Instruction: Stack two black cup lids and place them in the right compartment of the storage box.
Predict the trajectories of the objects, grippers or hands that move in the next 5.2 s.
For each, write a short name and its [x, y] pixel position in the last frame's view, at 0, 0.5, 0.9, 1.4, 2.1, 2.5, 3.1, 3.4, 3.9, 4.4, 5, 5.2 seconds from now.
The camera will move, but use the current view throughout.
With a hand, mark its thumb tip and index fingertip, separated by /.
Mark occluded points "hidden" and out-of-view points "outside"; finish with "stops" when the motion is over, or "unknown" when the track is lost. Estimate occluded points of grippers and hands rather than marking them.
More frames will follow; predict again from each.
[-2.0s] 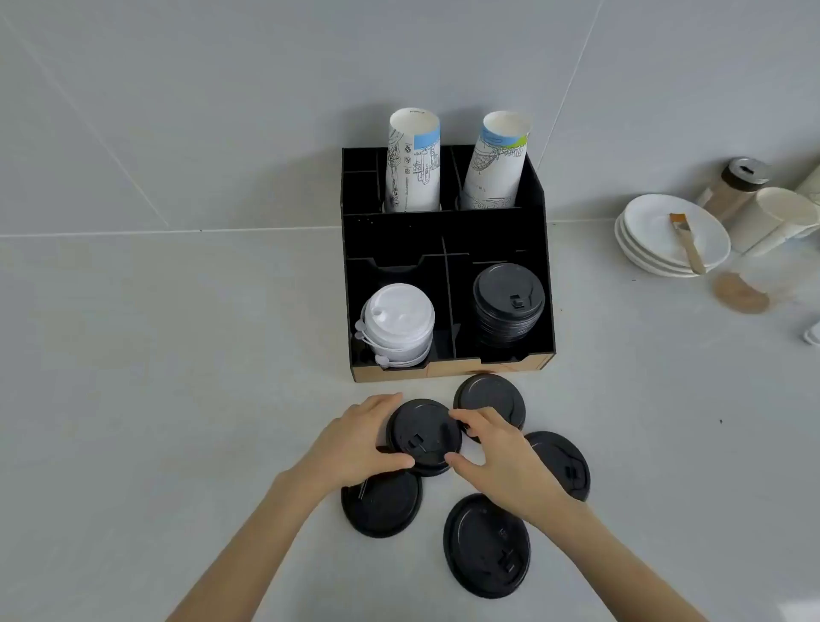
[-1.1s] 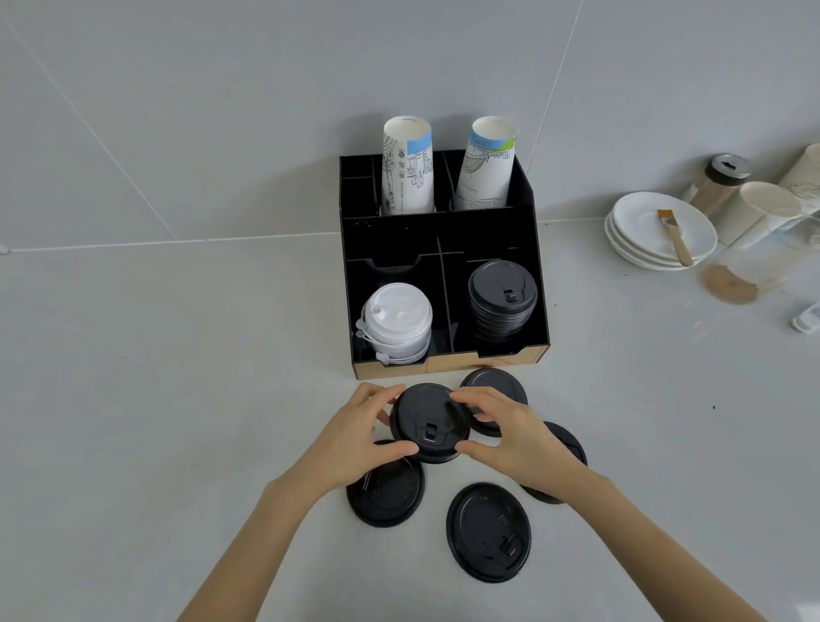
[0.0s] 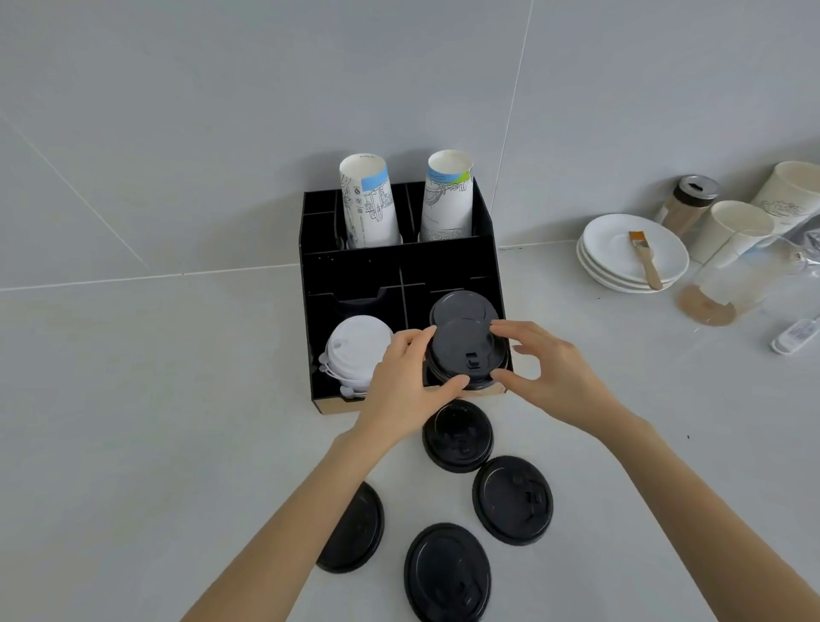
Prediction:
black cup lid: [465, 351] [468, 312] [466, 316] [464, 317] [464, 317] [464, 317] [464, 317] hidden hidden hidden hidden hidden
black cup lid: [457, 435] [457, 435] [457, 435] [457, 435] [458, 434] [458, 435] [467, 384] [469, 340] [466, 308] stops
left hand: [466, 374]/[438, 319] [467, 333]/[439, 289] [464, 336]/[434, 296] [449, 353]/[431, 309] [445, 456]/[430, 400] [447, 459]/[432, 404] [455, 407]/[438, 349] [457, 366]/[438, 313] [458, 327]/[437, 287] [457, 332]/[436, 294] [464, 362]/[449, 318] [474, 403]/[463, 361]
right hand: [492, 369]/[485, 322] [491, 327]/[486, 289] [488, 333]/[483, 299] [497, 351]/[494, 305] [480, 448]/[475, 406] [477, 450]/[474, 406] [496, 406]/[492, 354] [498, 364]/[496, 316] [494, 323]/[486, 292] [488, 332]/[485, 299] [506, 346]/[498, 310] [521, 380]/[514, 340]

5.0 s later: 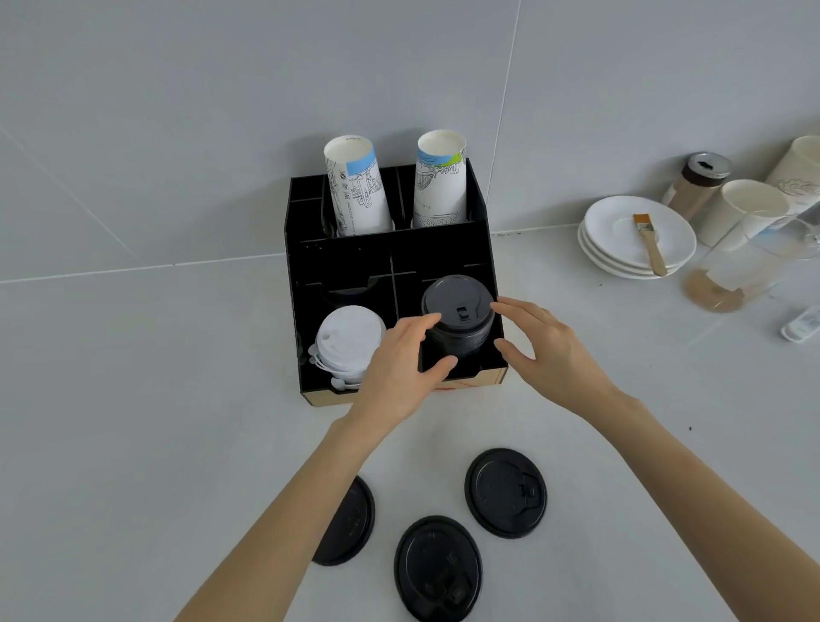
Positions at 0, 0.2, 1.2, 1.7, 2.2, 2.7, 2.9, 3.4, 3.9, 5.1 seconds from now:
black cup lid: [505, 492] [505, 492] [506, 493] [505, 490] [492, 452] [473, 379] [466, 351] [470, 344] [471, 339] [459, 300]
left hand: [454, 353]/[439, 307] [464, 395]/[454, 351] [501, 526]/[483, 452] [534, 572]/[491, 485] [478, 480]/[463, 418] [456, 405]/[442, 345] [455, 377]/[438, 318] [456, 374]/[447, 317] [453, 365]/[447, 306] [438, 314]/[436, 274]
right hand: [498, 336]/[490, 298] [513, 371]/[506, 330] [516, 497]/[507, 445] [517, 495]/[509, 446] [509, 466]/[508, 426] [485, 405]/[496, 357] [475, 375]/[490, 328] [477, 368]/[492, 325] [476, 359]/[493, 317] [461, 320]/[479, 287]

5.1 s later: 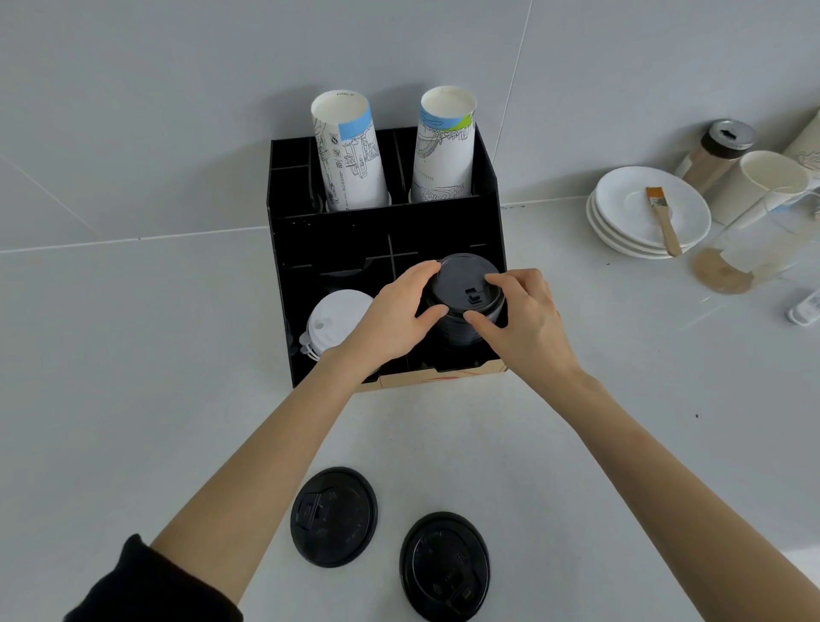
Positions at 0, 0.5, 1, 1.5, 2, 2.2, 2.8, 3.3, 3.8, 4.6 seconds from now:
black cup lid: [445, 567] [445, 567] [445, 567] [445, 564] [445, 572] [446, 564] [447, 472] [461, 328] [469, 276] [465, 285]
left hand: [444, 302]/[441, 256] [438, 318]/[432, 271] [429, 476]/[424, 415] [430, 597]/[420, 519] outside/[425, 538] [444, 617]/[428, 528] [436, 506]/[420, 432] [442, 359]/[427, 303] [455, 301]/[439, 255] [450, 306]/[434, 259]
right hand: [470, 308]/[489, 271] [479, 322]/[496, 272] [476, 468]/[482, 408] [474, 599]/[452, 519] [470, 611]/[457, 537] [472, 604]/[461, 529] [472, 509]/[468, 442] [485, 359]/[486, 303] [492, 296]/[492, 248] [486, 308]/[491, 261]

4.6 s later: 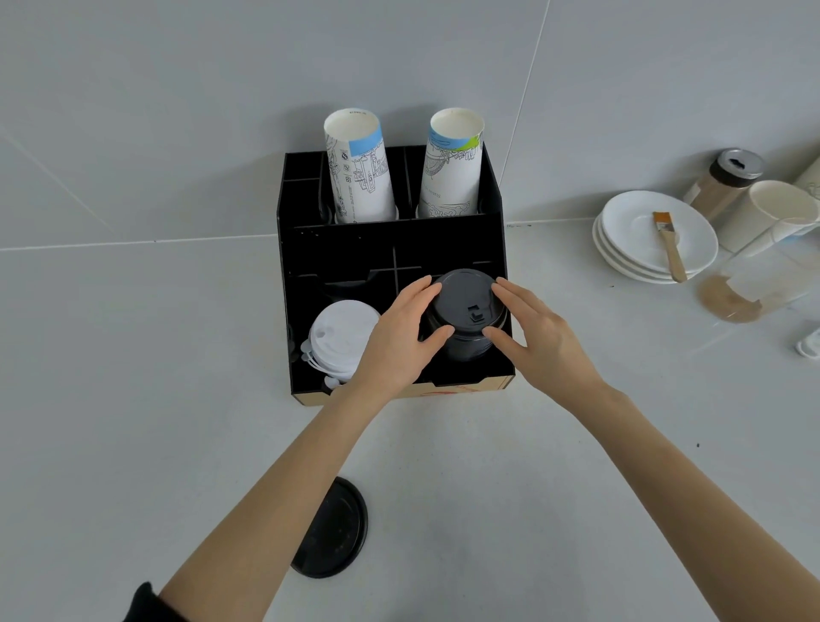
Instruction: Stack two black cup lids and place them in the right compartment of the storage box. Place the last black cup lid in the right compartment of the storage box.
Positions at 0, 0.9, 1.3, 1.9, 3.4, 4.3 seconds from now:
black cup lid: [329, 528] [329, 528] [329, 528] [326, 512] [425, 425] [475, 320]
left hand: [450, 321]/[437, 274] [315, 455]/[307, 409] [311, 517]/[293, 457] [316, 537]/[299, 467] [406, 452]/[401, 381] [472, 350]/[447, 289]
right hand: [486, 325]/[493, 279] [369, 457]/[363, 403] [331, 544]/[337, 465] [345, 528]/[343, 461] [449, 457]/[438, 380] [498, 348]/[488, 284]

